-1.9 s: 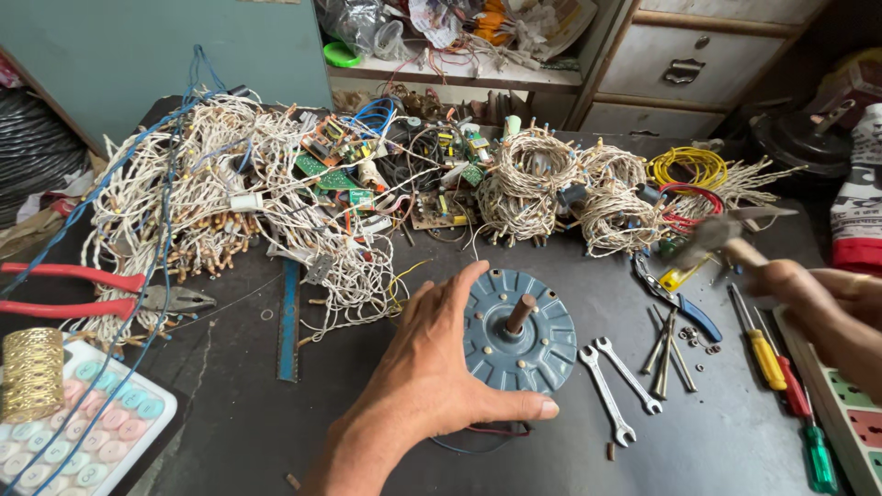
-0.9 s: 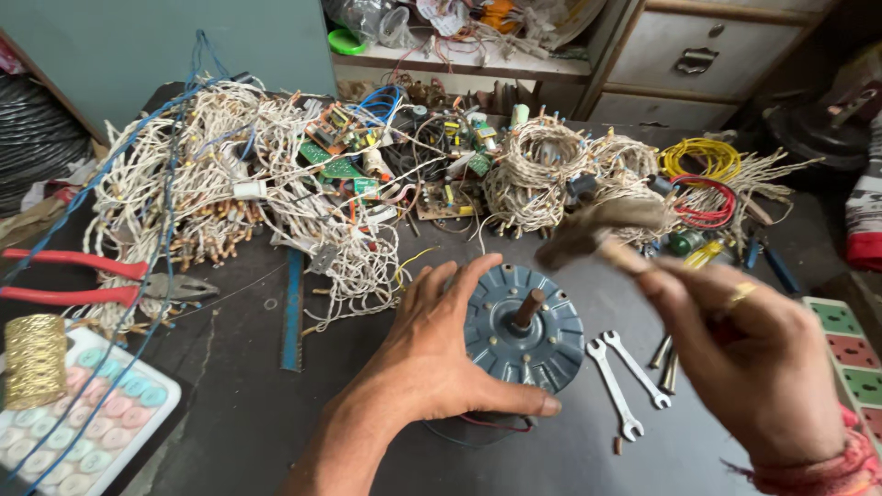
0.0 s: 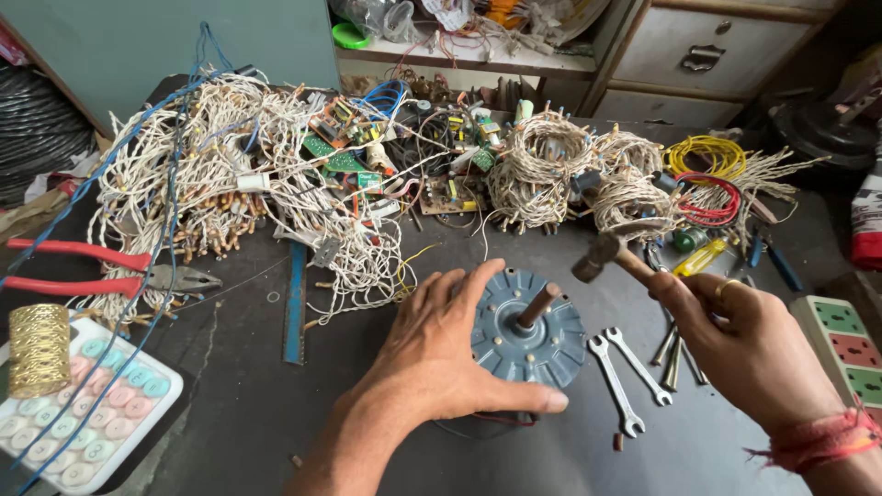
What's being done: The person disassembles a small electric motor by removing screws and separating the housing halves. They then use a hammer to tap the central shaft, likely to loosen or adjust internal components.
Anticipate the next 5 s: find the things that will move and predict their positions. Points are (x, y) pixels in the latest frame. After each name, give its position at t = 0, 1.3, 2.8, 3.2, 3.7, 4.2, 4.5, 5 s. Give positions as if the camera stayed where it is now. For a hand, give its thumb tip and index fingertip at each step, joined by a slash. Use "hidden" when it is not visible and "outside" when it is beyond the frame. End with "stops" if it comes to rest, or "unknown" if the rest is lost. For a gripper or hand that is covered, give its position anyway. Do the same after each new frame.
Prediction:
blue-grey electric motor: (528, 333) (536, 351) (525, 352) (519, 354) (525, 357) (527, 353) (523, 359) (521, 364)
claw hammer with red grip: (637, 267) hidden (767, 352) stops
left hand: (547, 412)/(486, 261) (563, 305)/(537, 298) (553, 402)/(503, 274) (553, 403)/(496, 266) (552, 420)/(484, 261) (546, 430)/(488, 264) (545, 429)/(485, 264) (533, 433)/(488, 265)
right hand: (657, 288)/(670, 308) (645, 298)/(640, 285) (528, 322)/(532, 301) (519, 326)/(525, 314) (530, 345)/(526, 319) (552, 322)/(551, 300) (542, 361)/(533, 325) (538, 351)/(533, 328)

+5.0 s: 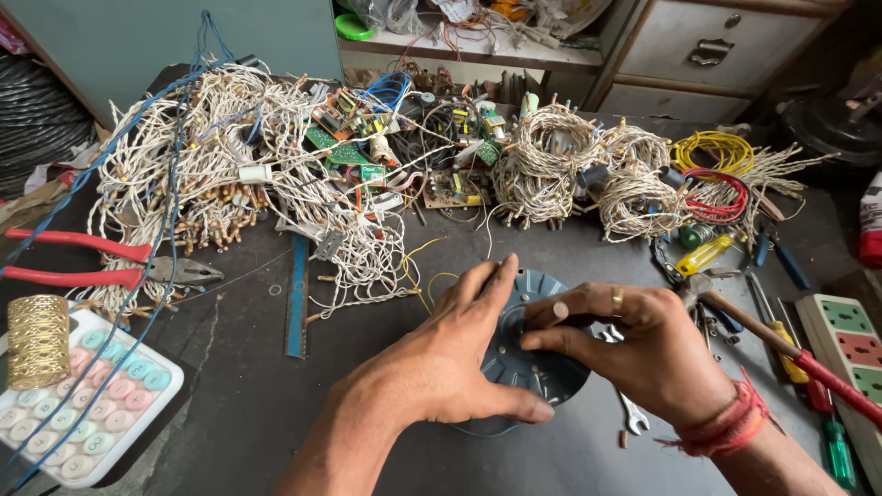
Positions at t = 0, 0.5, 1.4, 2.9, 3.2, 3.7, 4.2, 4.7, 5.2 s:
blue-grey electric motor: (531, 354) (531, 346) (532, 336) (551, 321) (555, 326) (553, 311) (553, 307) (536, 289) (537, 281)
claw hammer with red grip: (786, 349) (786, 349) (786, 349) (786, 349) (786, 349) (768, 311) (760, 294) (665, 235) (661, 204)
left hand: (542, 423)/(498, 255) (539, 419)/(493, 252) (588, 395)/(489, 258) (574, 379)/(507, 228) (578, 384)/(504, 222) (583, 377)/(493, 218) (584, 369)/(503, 223) (577, 348)/(481, 215) (582, 339)/(470, 209)
right hand: (549, 341)/(544, 319) (550, 335)/(542, 317) (551, 330)/(552, 292) (603, 259)/(569, 277) (575, 277)/(562, 285) (654, 253)/(623, 272) (756, 303)/(774, 300) (703, 259)/(680, 268) (695, 262)/(681, 270)

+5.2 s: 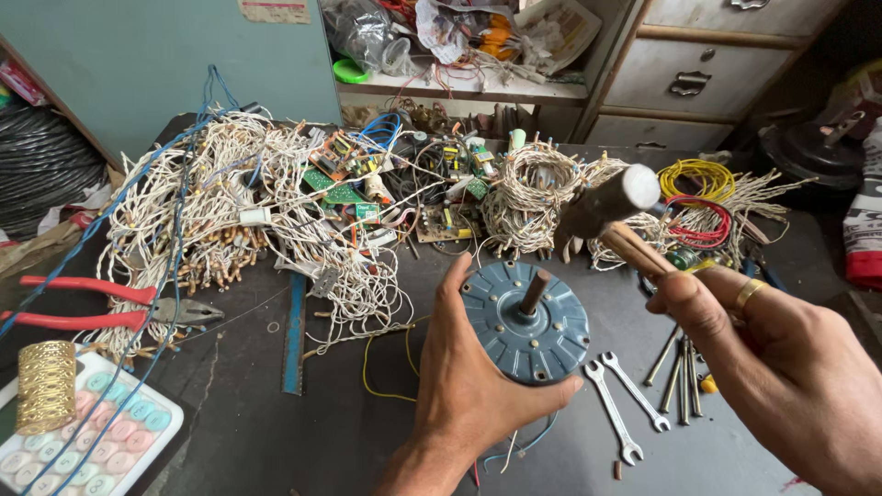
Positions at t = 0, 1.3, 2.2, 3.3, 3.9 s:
blue-grey electric motor: (524, 325) (522, 332) (521, 320) (504, 314) (495, 320)
claw hammer with red grip: (637, 252) (690, 224) (629, 262) outside (619, 269)
left hand: (569, 382)/(458, 256) (566, 382)/(471, 261) (566, 370)/(468, 251) (551, 363)/(451, 250) (547, 368)/(443, 258)
right hand: (675, 306)/(664, 312) (734, 265)/(710, 258) (711, 287)/(699, 249) (652, 315)/(645, 291) (643, 311)/(632, 304)

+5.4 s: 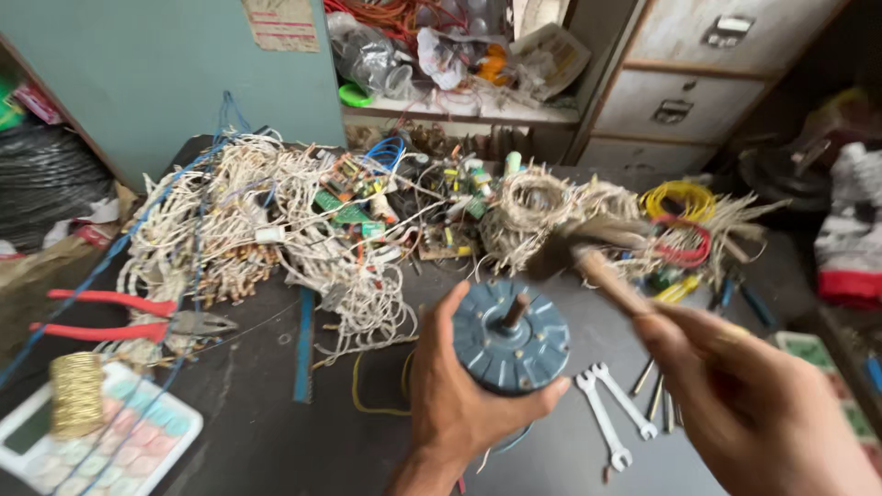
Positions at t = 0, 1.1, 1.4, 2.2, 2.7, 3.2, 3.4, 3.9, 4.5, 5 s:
blue-grey electric motor: (509, 338) (520, 356) (516, 365) (508, 372) (517, 377) (518, 359) (518, 348) (516, 354) (515, 361) (521, 373)
claw hammer with red grip: (615, 287) (574, 311) (558, 313) (550, 319) (566, 320) (635, 262) (599, 292) (617, 277) (606, 298) (680, 347)
left hand: (562, 383)/(466, 284) (570, 405)/(457, 292) (535, 339)/(442, 305) (528, 345)/(478, 340) (540, 360)/(497, 349) (548, 424)/(459, 282) (551, 410)/(462, 274) (553, 411)/(463, 283) (549, 430)/(462, 292) (534, 371)/(510, 315)
right hand: (665, 339)/(670, 306) (551, 323)/(577, 356) (543, 334)/(560, 355) (539, 343)/(562, 370) (548, 338)/(571, 365) (661, 309)/(629, 306) (640, 338)/(631, 325) (641, 338)/(624, 329) (627, 331)/(629, 338) (686, 368)/(715, 373)

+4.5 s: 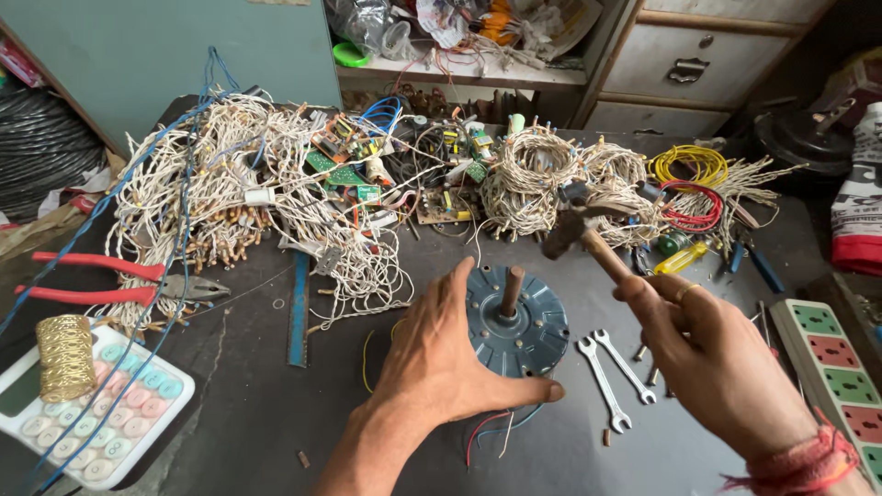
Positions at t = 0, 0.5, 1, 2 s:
blue-grey electric motor: (513, 327) (519, 339) (534, 353) (508, 365)
claw hammer with red grip: (609, 260) (683, 314) (690, 329) (721, 391)
left hand: (548, 396)/(458, 257) (533, 337)/(508, 280) (555, 326)/(519, 313) (528, 298)/(523, 283)
right hand: (631, 295)/(632, 303) (688, 334)/(717, 339) (573, 333)/(574, 291) (509, 350)/(504, 316)

